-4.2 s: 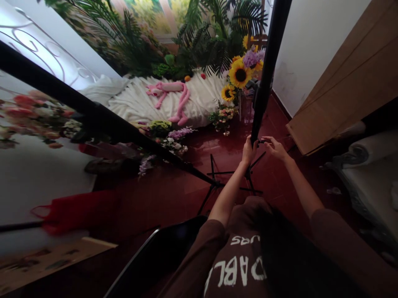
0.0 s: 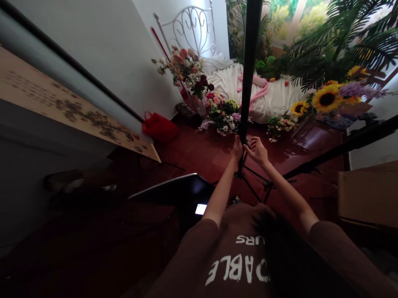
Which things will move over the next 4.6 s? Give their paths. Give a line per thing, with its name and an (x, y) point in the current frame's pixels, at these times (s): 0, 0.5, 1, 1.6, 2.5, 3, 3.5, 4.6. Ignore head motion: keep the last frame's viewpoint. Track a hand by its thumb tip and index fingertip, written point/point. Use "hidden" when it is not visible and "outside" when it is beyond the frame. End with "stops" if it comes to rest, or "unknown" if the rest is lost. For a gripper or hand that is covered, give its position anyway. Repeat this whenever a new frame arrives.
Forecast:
black telescoping light stand: (313, 164) (313, 164) (313, 164) (313, 164) (321, 156) (322, 156) (326, 158) (319, 158)
black telescoping light stand: (243, 132) (243, 133) (243, 136) (249, 139) stops
right hand: (244, 145)/(250, 140) (247, 148)/(252, 151) (257, 159)/(255, 164) (318, 173)/(309, 173) (316, 175)/(316, 169) (318, 178)/(315, 172) (345, 128)/(366, 110) (320, 176)/(328, 167)

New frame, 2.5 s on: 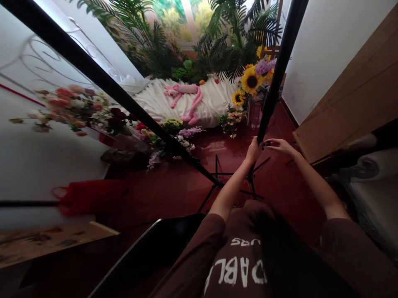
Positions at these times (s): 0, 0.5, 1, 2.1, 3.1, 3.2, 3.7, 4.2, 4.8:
black telescoping light stand: (185, 154) (185, 154) (185, 154) (185, 154) (185, 154) (185, 154) (181, 151) (176, 150) (176, 148)
left hand: (263, 142)/(261, 138) (263, 142)/(261, 138) (264, 142)/(261, 138) (264, 142)/(260, 138) (255, 151)/(254, 148) (243, 159)/(242, 157) (183, 159)/(184, 155) (187, 152)/(190, 151) (189, 152)/(191, 152)
right hand: (267, 148)/(265, 143) (268, 151)/(265, 147) (255, 102)/(260, 81) (269, 148)/(270, 137) (272, 144)/(271, 144) (270, 147)/(270, 148) (230, 160)/(233, 162) (194, 155)/(196, 163) (181, 156)/(183, 149)

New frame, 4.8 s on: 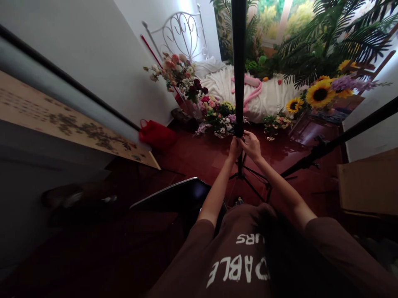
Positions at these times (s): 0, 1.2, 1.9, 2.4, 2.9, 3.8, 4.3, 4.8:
black telescoping light stand: (312, 156) (312, 156) (312, 156) (312, 156) (312, 156) (315, 153) (317, 151) (323, 149)
black telescoping light stand: (239, 131) (238, 130) (239, 131) (239, 133) (248, 138) stops
left hand: (242, 138)/(242, 139) (242, 137)/(241, 137) (243, 136)/(241, 137) (236, 142)/(237, 138) (269, 160)/(265, 157) (311, 162)/(309, 157) (310, 162)/(309, 155) unknown
right hand: (239, 139)/(242, 133) (242, 140)/(246, 142) (244, 148)/(248, 150) (262, 153)/(263, 154) (310, 169)/(306, 170) (313, 167)/(317, 167) (310, 160)/(316, 156) (319, 140)/(318, 142)

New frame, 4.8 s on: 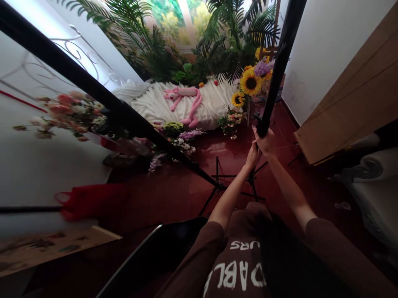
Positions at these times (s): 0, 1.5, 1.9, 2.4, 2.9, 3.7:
black telescoping light stand: (262, 132) (262, 135) (262, 135) (261, 136) (259, 143) (259, 143)
black telescoping light stand: (182, 159) (182, 159) (182, 159) (182, 159) (182, 159) (172, 156)
right hand: (255, 126)/(257, 127) (268, 147)/(268, 142) (268, 141)/(267, 142) (270, 142)/(268, 143) (248, 167)/(248, 167) (192, 162)/(200, 166)

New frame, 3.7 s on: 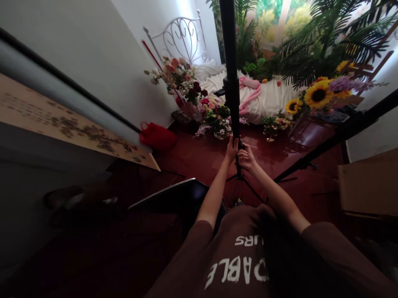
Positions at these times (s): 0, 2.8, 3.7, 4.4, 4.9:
black telescoping light stand: (309, 156) (309, 156) (315, 152) stops
left hand: (237, 137)/(238, 137) (232, 148)/(235, 146) (310, 162)/(309, 155) stops
right hand: (241, 145)/(245, 151) (249, 158)/(249, 157) (315, 169)/(314, 166) (313, 167)/(311, 165) (319, 157)/(352, 147)

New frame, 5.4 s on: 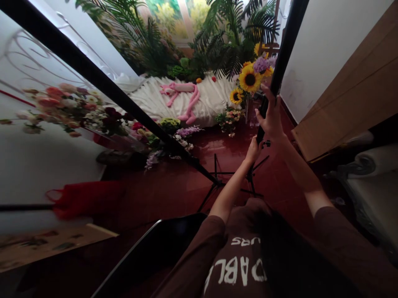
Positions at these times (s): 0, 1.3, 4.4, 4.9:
black telescoping light stand: (262, 129) (262, 132) (256, 140) (256, 140)
black telescoping light stand: (183, 152) (183, 152) (175, 149) (175, 148)
left hand: (263, 141)/(260, 137) (263, 141)/(260, 138) (186, 153)/(186, 149) (184, 152)/(186, 150)

